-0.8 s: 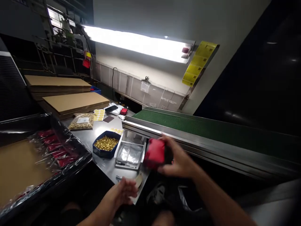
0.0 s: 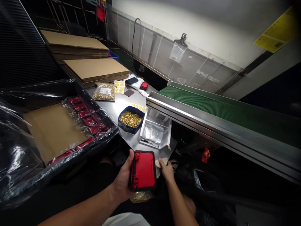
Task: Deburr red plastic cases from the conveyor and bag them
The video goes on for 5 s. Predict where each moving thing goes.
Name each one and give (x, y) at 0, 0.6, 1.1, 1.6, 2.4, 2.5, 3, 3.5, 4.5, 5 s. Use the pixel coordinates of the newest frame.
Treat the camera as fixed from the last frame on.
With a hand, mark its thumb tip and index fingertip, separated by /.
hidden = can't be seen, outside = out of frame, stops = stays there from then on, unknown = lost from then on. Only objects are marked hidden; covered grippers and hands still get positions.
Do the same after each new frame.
red and black plastic case: (143, 170) (141, 176) (141, 179) (144, 177) (137, 175) (136, 176) (140, 176) (138, 181) (129, 182) (130, 190)
beige half-round deburring tool: (162, 163) (169, 179) (152, 190) (155, 186) (160, 157) (159, 154) stops
left hand: (134, 151)/(151, 159) (133, 155)/(148, 165) (135, 158)/(149, 159) (140, 158)/(152, 160) (129, 152)/(149, 163) (127, 154)/(147, 160) (142, 209)/(149, 160) (141, 214)/(147, 164) (124, 216)/(136, 169) outside/(138, 167)
right hand: (161, 159)/(164, 160) (161, 181)/(166, 168) (148, 187)/(147, 180) (151, 187)/(149, 180) (159, 156)/(164, 153) (158, 153)/(166, 150) (144, 184)/(147, 163) (148, 186)/(149, 166) (143, 158)/(144, 156) (150, 157)/(147, 158)

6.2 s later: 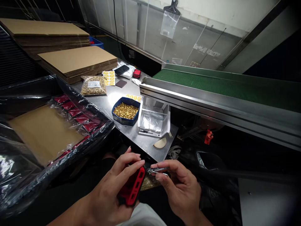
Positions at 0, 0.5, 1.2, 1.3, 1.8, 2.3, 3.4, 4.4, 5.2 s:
red and black plastic case: (133, 186) (133, 186) (135, 186) (135, 185) (135, 184) (130, 184) (112, 208) (124, 203) (130, 209)
small metal clippers: (157, 171) (156, 170) (162, 166) (162, 168) (166, 158) (156, 159) (159, 167) (124, 186) (135, 178)
left hand: (129, 193)/(143, 163) (127, 194)/(145, 163) (128, 195)/(146, 163) (129, 195)/(146, 163) (132, 201)/(146, 161) (138, 182)/(139, 159) (119, 177)/(128, 186) (119, 165)/(136, 170) (122, 164)/(141, 172)
right hand: (157, 175)/(158, 167) (158, 180)/(159, 165) (164, 174)/(164, 164) (163, 174)/(165, 164) (165, 166)/(168, 155) (155, 162)/(158, 153) (159, 170)/(160, 166) (127, 194)/(124, 187) (140, 187)/(136, 175)

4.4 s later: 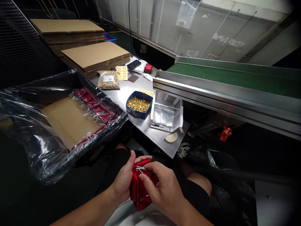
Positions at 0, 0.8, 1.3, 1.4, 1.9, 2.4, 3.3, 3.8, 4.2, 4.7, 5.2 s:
red and black plastic case: (141, 185) (147, 190) (146, 195) (146, 196) (147, 198) (145, 181) (161, 177) (163, 178) (162, 179) (161, 166) (168, 167)
small metal clippers: (142, 169) (153, 163) (150, 167) (147, 169) (144, 171) (155, 189) (169, 153) (170, 153) (169, 153) (178, 152) (190, 152)
left hand: (135, 152)/(150, 158) (138, 151)/(156, 160) (139, 154)/(155, 165) (140, 154)/(153, 167) (142, 156)/(152, 172) (137, 150)/(155, 159) (152, 180)/(156, 163) (157, 182)/(160, 165) (169, 197)/(161, 176) (159, 180)/(155, 165) (161, 172)/(157, 164)
right hand: (145, 177)/(142, 171) (157, 172)/(153, 160) (155, 177)/(151, 164) (153, 178)/(147, 166) (150, 175)/(144, 169) (164, 204)/(158, 187) (174, 152)/(165, 158) (174, 149)/(166, 158) (173, 149)/(165, 157) (181, 151)/(173, 154) (191, 157)/(179, 159)

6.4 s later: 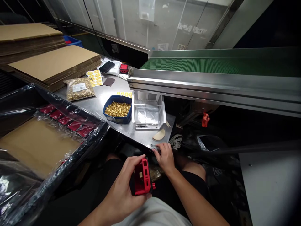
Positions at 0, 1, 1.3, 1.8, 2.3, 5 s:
red and black plastic case: (142, 177) (143, 175) (145, 173) (138, 179) (136, 177) hidden
left hand: (145, 191)/(145, 158) (142, 200)/(137, 156) (132, 178)/(138, 155) (124, 153)/(132, 162) (123, 154)/(129, 162) unknown
right hand: (154, 149)/(155, 146) (146, 200)/(151, 157) (147, 192)/(155, 155) (145, 196)/(155, 158) (142, 196)/(151, 157) (144, 112)/(146, 114)

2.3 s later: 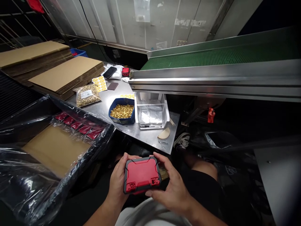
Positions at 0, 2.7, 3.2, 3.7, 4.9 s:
red and black plastic case: (142, 175) hidden hidden (154, 151) (157, 147)
small clear plastic bag: hidden (152, 116) (148, 115) (147, 116) (178, 108)
right hand: (149, 193)/(156, 155) (147, 112)/(149, 114) (146, 111)/(148, 114) (145, 115)/(148, 117) (163, 118)/(168, 121)

